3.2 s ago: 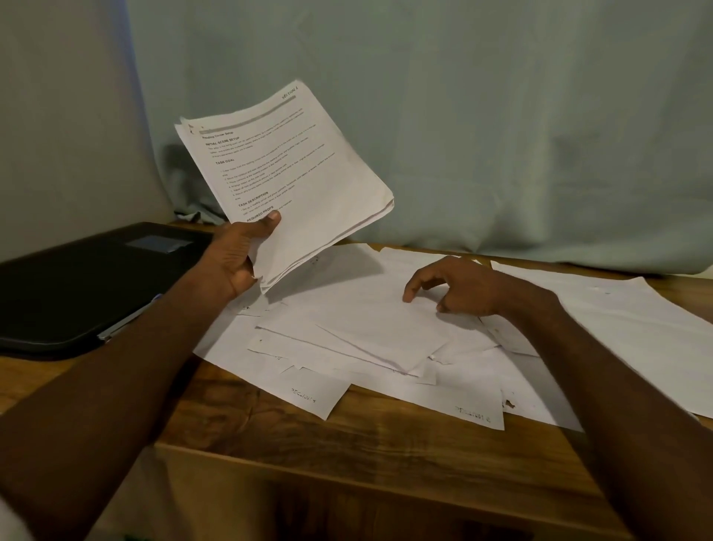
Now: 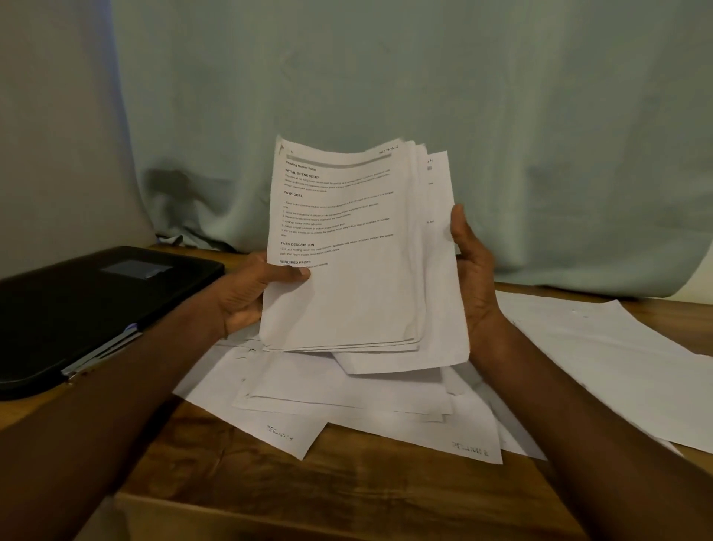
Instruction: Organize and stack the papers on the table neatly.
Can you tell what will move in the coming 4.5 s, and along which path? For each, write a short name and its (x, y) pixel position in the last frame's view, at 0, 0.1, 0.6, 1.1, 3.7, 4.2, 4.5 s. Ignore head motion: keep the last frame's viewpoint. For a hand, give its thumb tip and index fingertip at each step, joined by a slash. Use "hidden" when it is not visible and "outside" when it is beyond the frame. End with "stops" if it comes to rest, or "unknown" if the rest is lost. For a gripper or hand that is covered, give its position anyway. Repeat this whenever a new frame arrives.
stack of printed papers: (343, 245) (341, 242) (356, 209) (348, 227) hidden hidden hidden
left hand: (308, 278)/(318, 252) (306, 274)/(315, 248) (316, 256)/(305, 220) (321, 258)/(315, 228) unknown
right hand: (449, 205)/(400, 218) (429, 215)/(392, 216) (390, 239)/(394, 224) (392, 253)/(395, 232) unknown

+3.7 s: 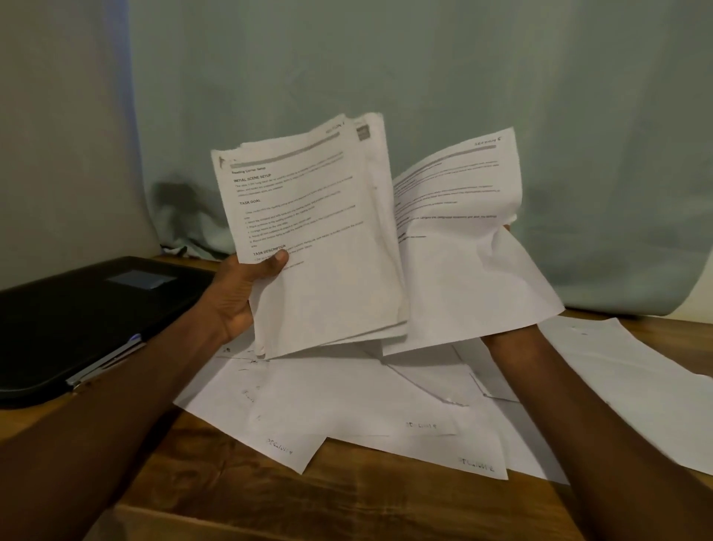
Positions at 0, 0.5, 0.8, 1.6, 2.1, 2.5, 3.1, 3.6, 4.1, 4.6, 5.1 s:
stack of printed papers: hidden hidden hidden (349, 238) (352, 228) (361, 224) (343, 240) (264, 243) (264, 242) (251, 225) (251, 225)
white printed sheet: (435, 377) (435, 377) (435, 377) (435, 377) (435, 377) (435, 377) (435, 377) (435, 377) (428, 362) (414, 220) (397, 269)

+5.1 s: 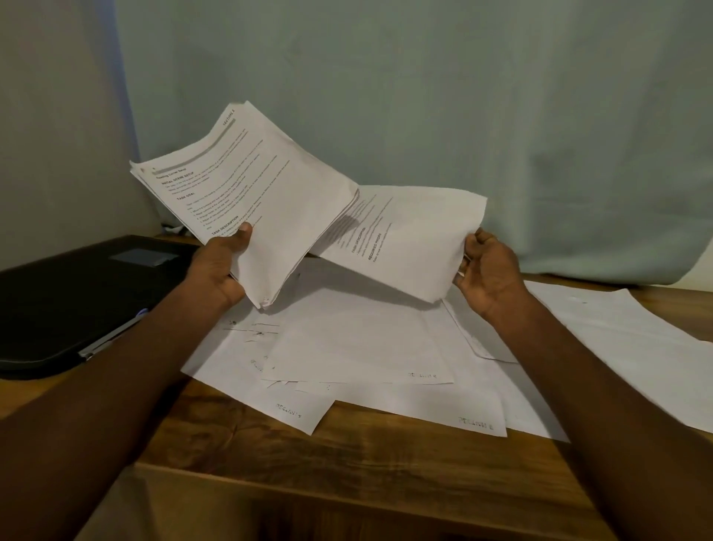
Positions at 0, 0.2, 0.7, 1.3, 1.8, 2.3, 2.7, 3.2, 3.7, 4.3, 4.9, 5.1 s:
stack of printed papers: (252, 199) (249, 205) (242, 209) (253, 196) (263, 179) (278, 185) (271, 189) (274, 199) (253, 197) (233, 163) (252, 175) (250, 175)
white printed sheet: (401, 236) (380, 294) (372, 371) (377, 360) (398, 280) (404, 250) (450, 270) (466, 308) (474, 325) stops
left hand: (256, 230)/(252, 216) (253, 232)/(248, 219) (248, 235)/(243, 224) (254, 226)/(252, 213) (262, 222)/(258, 200) (271, 227)/(265, 201) (267, 230)/(258, 206) (267, 236)/(258, 216) (253, 230)/(241, 217) (246, 214)/(243, 195) (256, 224)/(256, 200) (255, 224)/(258, 200)
right hand: (463, 243)/(457, 228) (464, 270)/(472, 265) (374, 323)/(368, 307) (387, 312)/(388, 302) (441, 259)/(456, 228) (462, 257)/(442, 246) (511, 252)/(510, 251) (462, 280)/(464, 270) (359, 358)/(350, 310) (396, 285)/(393, 278) (442, 378)/(372, 338) (427, 367)/(370, 333)

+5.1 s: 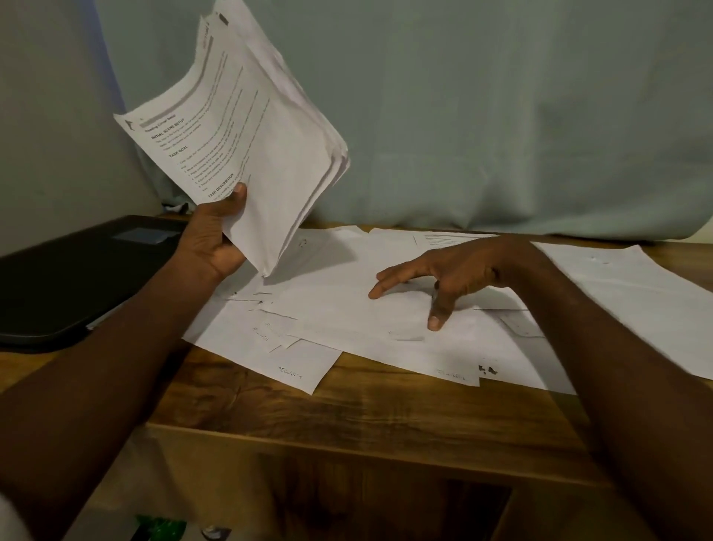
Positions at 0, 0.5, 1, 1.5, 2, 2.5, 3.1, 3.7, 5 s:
stack of printed papers: (241, 142) (235, 128) (315, 170) (340, 173) (337, 179) (316, 177) (323, 167) (353, 170) (326, 167)
white printed sheet: (457, 241) (457, 241) (457, 241) (457, 241) (457, 241) (457, 241) (457, 241) (457, 241) (485, 282)
white printed sheet: (348, 292) (365, 197) (437, 158) (466, 157) (485, 135) (465, 152) hidden hidden hidden
left hand: (250, 193)/(251, 168) (250, 182)/(247, 162) (293, 201)/(286, 170) (310, 200)/(303, 167) (312, 207)/(306, 177) (294, 196)/(288, 173) (296, 195)/(288, 169) (293, 175)/(294, 161) (306, 211)/(295, 198)
right hand: (429, 329)/(372, 298) (427, 187)/(423, 181) (467, 147)/(472, 128) (430, 135)/(449, 118) (442, 145)/(455, 157) (449, 159)/(467, 117) (453, 119)/(411, 132) (395, 218)/(396, 186) (424, 285)/(459, 263)

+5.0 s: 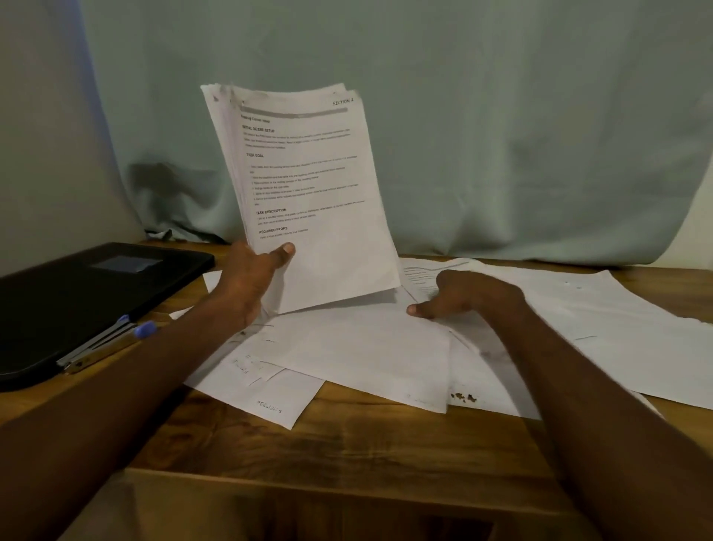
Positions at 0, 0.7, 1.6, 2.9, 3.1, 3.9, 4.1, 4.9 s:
stack of printed papers: (310, 199) (269, 185) (288, 181) (360, 195) (362, 200) (364, 200) (414, 211) (362, 209)
white printed sheet: (462, 312) (424, 297) (410, 215) hidden hidden hidden hidden hidden
white printed sheet: (618, 335) (618, 335) (618, 335) (618, 335) (618, 335) (618, 335) (618, 335) (537, 311)
left hand: (290, 241)/(280, 228) (283, 228)/(274, 213) (294, 231)/(288, 211) (324, 234)/(317, 213) (335, 242)/(326, 221) (345, 242)/(336, 220) (394, 246)/(384, 227) (355, 241)/(345, 227)
right hand: (407, 312)/(441, 290) (429, 265)/(433, 261) (453, 218)/(454, 206) (389, 236)/(395, 220) (391, 229)/(397, 215) (503, 297)/(508, 286) (537, 356)/(544, 325) (467, 309)/(472, 292)

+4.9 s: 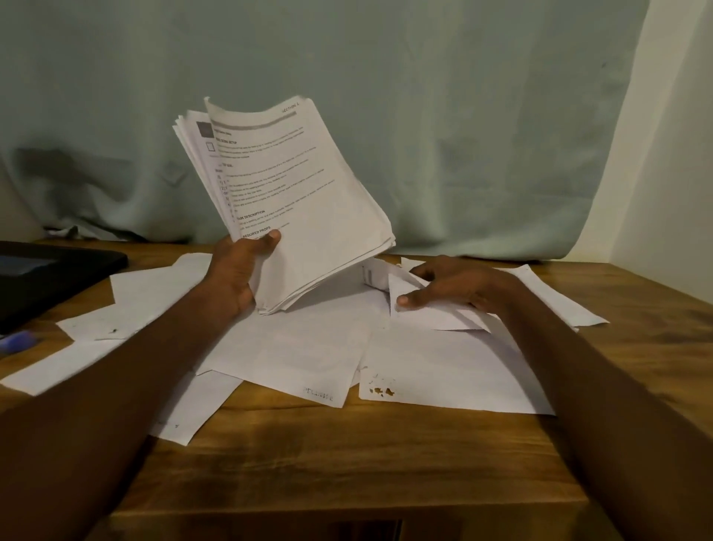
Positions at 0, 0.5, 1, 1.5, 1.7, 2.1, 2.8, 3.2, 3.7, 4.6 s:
stack of printed papers: (290, 203) (283, 198) (283, 198) (271, 194) (277, 198) (281, 197) (287, 193) (281, 186) (295, 186) (347, 222)
white printed sheet: (462, 303) (451, 236) (451, 233) (494, 238) (527, 287) (548, 309) stops
white printed sheet: (428, 316) (428, 316) (428, 316) (428, 316) (428, 316) (428, 316) (426, 318) (449, 260) (434, 225) (444, 265)
left hand: (282, 237)/(273, 222) (279, 235)/(268, 216) (280, 233)/(271, 214) (270, 231)/(259, 213) (275, 234)/(264, 216) (277, 234)/(267, 216) (286, 238)/(279, 217) (283, 234)/(279, 212) (289, 234)/(287, 212) (326, 254)/(322, 230)
right hand: (394, 304)/(403, 287) (446, 214)/(442, 206) (450, 207)/(445, 202) (452, 255)/(428, 243) (462, 288)/(451, 281) (410, 343)/(389, 304) (418, 344)/(393, 304) (431, 241)/(430, 206) (462, 195)/(493, 149) (452, 208)/(452, 186)

